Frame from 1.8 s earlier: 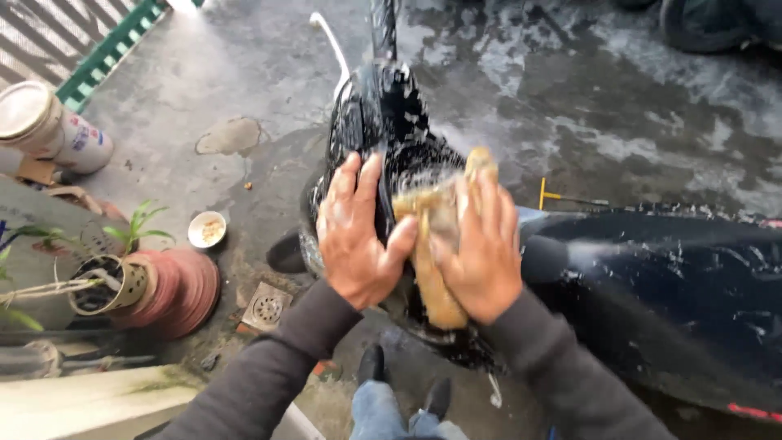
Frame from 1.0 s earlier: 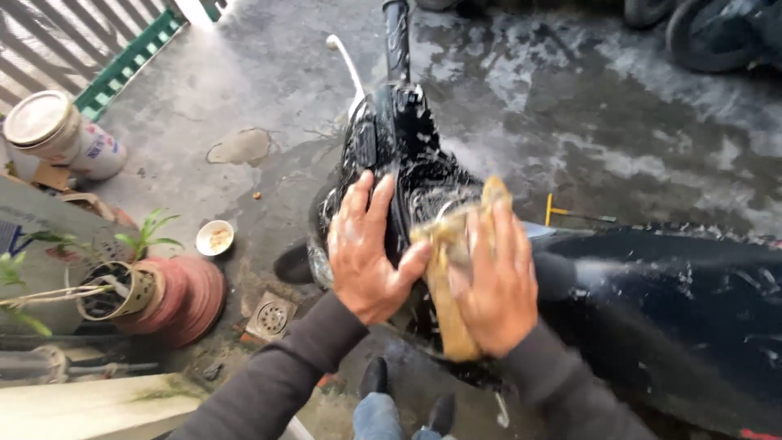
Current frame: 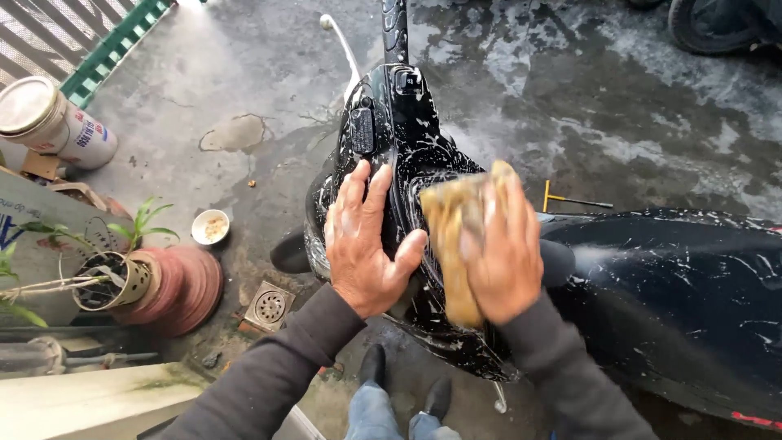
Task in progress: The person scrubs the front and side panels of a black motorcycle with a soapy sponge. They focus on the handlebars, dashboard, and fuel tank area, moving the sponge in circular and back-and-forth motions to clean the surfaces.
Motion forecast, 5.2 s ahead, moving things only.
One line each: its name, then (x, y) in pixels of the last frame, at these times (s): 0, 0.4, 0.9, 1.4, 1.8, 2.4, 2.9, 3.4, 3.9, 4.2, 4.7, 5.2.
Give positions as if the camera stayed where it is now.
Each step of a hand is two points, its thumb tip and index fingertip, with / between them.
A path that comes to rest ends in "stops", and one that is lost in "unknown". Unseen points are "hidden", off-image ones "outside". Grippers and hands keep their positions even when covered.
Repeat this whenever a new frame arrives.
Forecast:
yellow soapy sponge cloth: (459, 240) (453, 236) (427, 196) (387, 140) (374, 125) (418, 70) outside (415, 18) (370, 86) (369, 61) (382, 63) (368, 72)
left hand: (420, 235)/(384, 171) (424, 234)/(388, 168) (418, 233)/(375, 165) (399, 218)/(352, 162) (348, 115)/(338, 66) (433, 32)/(418, 22) (444, 5)/outside (432, 19)/outside (395, 40)/(399, 51) (382, 49)/(386, 34) (384, 39)/(365, 41) (368, 35)/(369, 10)
right hand: (464, 236)/(490, 190) (447, 235)/(472, 178) (429, 180)/(446, 133) (388, 120)/(398, 74) (387, 153)/(406, 92) (368, 192)/(448, 97) (364, 154)/(449, 81) (347, 115)/(440, 63) (350, 125)/(443, 63) stops

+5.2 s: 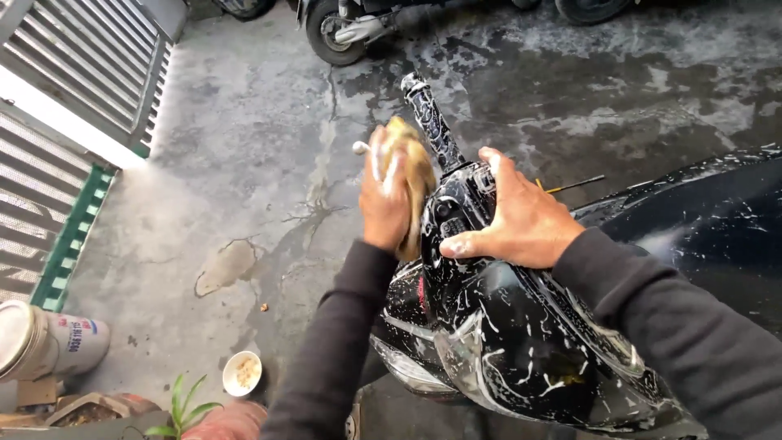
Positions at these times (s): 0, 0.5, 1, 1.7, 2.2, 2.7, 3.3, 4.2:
yellow soapy sponge cloth: (407, 181) (413, 224) (435, 291) (455, 300) (464, 301) (452, 316) (446, 301) (450, 305)
left hand: (399, 150)/(382, 126) (413, 193)/(411, 169) (430, 279)/(433, 296) (461, 299)/(405, 250) (470, 305)/(407, 263) (452, 299)/(405, 247) (436, 265)/(430, 227) (446, 269)/(459, 256)
right hand: (441, 245)/(485, 148) (448, 249)/(484, 147) (454, 244)/(491, 146) (454, 231)/(490, 150) (453, 230)/(492, 151) (451, 225)/(493, 149) (456, 216)/(497, 152) (461, 221)/(493, 154)

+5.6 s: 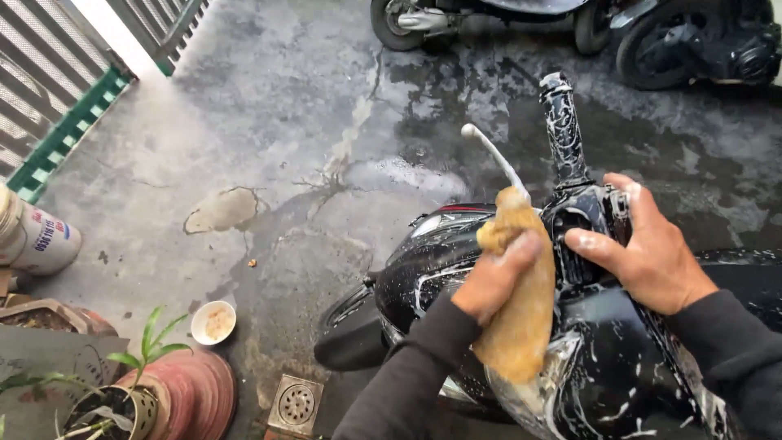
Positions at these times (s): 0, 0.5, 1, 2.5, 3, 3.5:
yellow soapy sponge cloth: (518, 291) (507, 335) (504, 320) (468, 301) (501, 256) (478, 263)
left hand: (536, 245)/(539, 232) (532, 287)/(535, 282) (521, 270)/(530, 268) (503, 299)/(457, 264) (529, 236)/(528, 202) (499, 234)/(477, 198)
right hand: (575, 240)/(604, 183) (574, 240)/(602, 182) (577, 237)/(605, 180) (589, 243)/(616, 184) stops

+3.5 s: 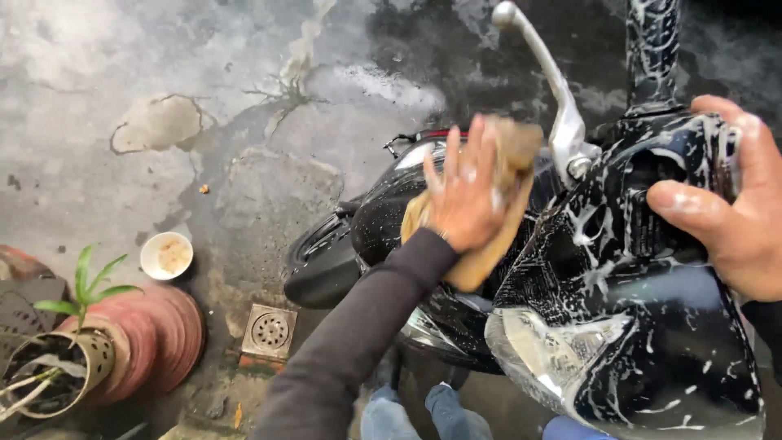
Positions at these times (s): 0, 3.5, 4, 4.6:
yellow soapy sponge cloth: (481, 202) (459, 284) (590, 263) (710, 343)
left hand: (513, 165)/(486, 116) (464, 253)/(469, 232) (615, 263)/(612, 225) (763, 318)/(728, 240)
right hand: (660, 189)/(696, 102) (666, 180)/(694, 92) (660, 174)/(693, 86) outside

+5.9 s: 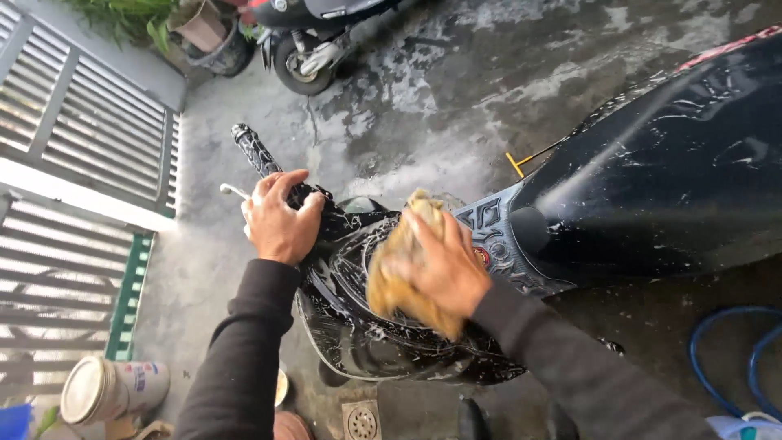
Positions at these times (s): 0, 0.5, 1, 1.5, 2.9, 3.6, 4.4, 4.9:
yellow soapy sponge cloth: (411, 269) (380, 247) (357, 257) (356, 250) (311, 239) (334, 249) (362, 316) (359, 302)
left hand: (317, 197)/(306, 175) (311, 194)/(302, 175) (288, 172)/(301, 170) (287, 167)/(302, 169) (228, 177)/(253, 149) (315, 189)/(315, 170) (317, 198)/(304, 173) (319, 196)/(309, 176)
right hand: (392, 265)/(411, 213) (366, 240)/(376, 213) (317, 262)/(328, 194) (330, 234)/(339, 194) (276, 234)/(313, 173) (316, 289)/(317, 221) (341, 335)/(358, 289) (340, 316)/(357, 269)

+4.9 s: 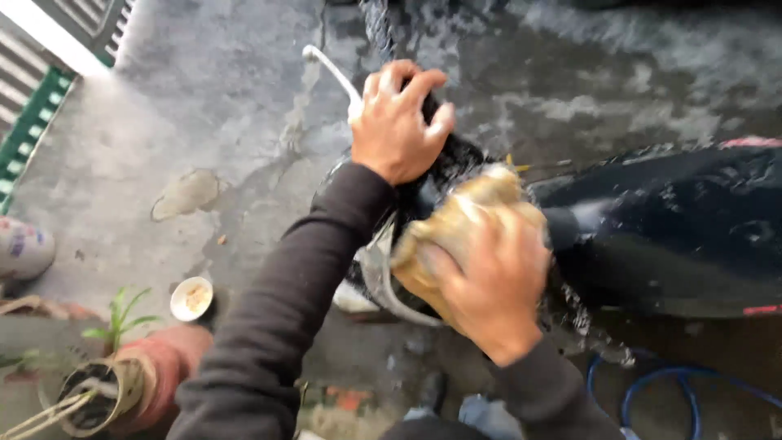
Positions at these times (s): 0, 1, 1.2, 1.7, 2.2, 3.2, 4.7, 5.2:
yellow soapy sponge cloth: (467, 242) (484, 253) (458, 228) (473, 248) (483, 250) (481, 240) (531, 255) (529, 250)
left hand: (449, 111)/(444, 84) (445, 110)/(444, 84) (447, 110)/(445, 83) (446, 112)/(446, 81) (450, 105)/(445, 83) (449, 114)/(453, 97) stops
right hand: (434, 249)/(478, 206) (449, 271)/(489, 228) (427, 241)/(467, 186) (446, 270)/(483, 217) (449, 272)/(490, 226) (444, 265)/(472, 200) (533, 244)/(548, 202) (534, 223)/(542, 195)

